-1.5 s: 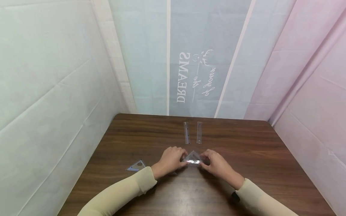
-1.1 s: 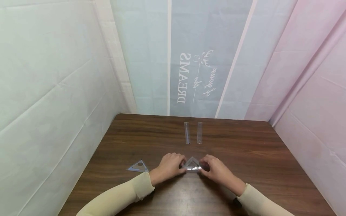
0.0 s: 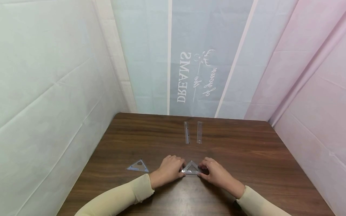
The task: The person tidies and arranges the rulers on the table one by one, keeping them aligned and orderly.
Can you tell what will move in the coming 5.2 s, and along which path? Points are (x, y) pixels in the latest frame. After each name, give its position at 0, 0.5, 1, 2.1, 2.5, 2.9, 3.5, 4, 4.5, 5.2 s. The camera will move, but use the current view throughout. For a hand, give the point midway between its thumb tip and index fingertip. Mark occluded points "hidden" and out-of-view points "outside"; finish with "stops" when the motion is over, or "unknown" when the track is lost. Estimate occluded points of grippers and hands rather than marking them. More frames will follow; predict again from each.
left hand: (187, 173) (188, 173) (188, 173) (189, 136) (189, 130) (189, 127) (190, 126) (190, 126) (189, 126) (185, 125)
right hand: (202, 174) (202, 174) (202, 173) (195, 148) (192, 146) stops

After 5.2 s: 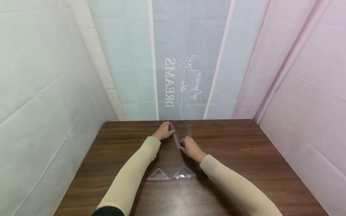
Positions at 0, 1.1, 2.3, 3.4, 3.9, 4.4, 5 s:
bluish transparent straight ruler: (175, 137) (174, 139) (185, 147) (197, 157) (200, 161) stops
left hand: (175, 129) (172, 128) (183, 138) (196, 147) (200, 151) stops
right hand: (182, 147) (181, 150) (193, 159) (204, 171) (207, 175) stops

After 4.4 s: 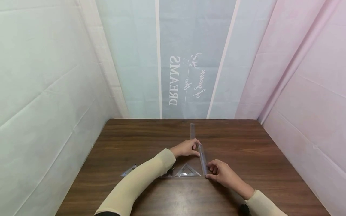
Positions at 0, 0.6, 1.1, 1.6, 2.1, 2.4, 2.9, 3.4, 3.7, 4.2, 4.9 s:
left hand: (203, 151) (203, 152) (202, 152) (202, 151) (201, 146) (196, 137) (193, 129) (190, 126) stops
right hand: (210, 174) (209, 175) (209, 175) (210, 174) (209, 165) (206, 155) (200, 144) (196, 140) (195, 139) (193, 140) (194, 142)

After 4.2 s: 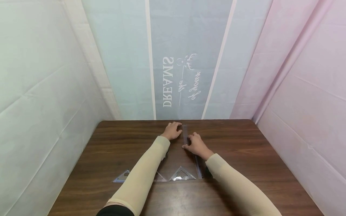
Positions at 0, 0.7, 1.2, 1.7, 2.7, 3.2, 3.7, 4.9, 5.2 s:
clear straight ruler: (185, 136) (186, 137) (185, 138) (184, 138) (181, 137) (179, 137) (178, 137) (183, 138) (186, 141)
left hand: (184, 128) (186, 129) (185, 129) (183, 129) (178, 127) (175, 127) (174, 126) (180, 130) (184, 132)
right hand: (188, 143) (189, 145) (189, 147) (189, 147) (187, 147) (186, 146) (185, 146) (190, 149) (194, 151)

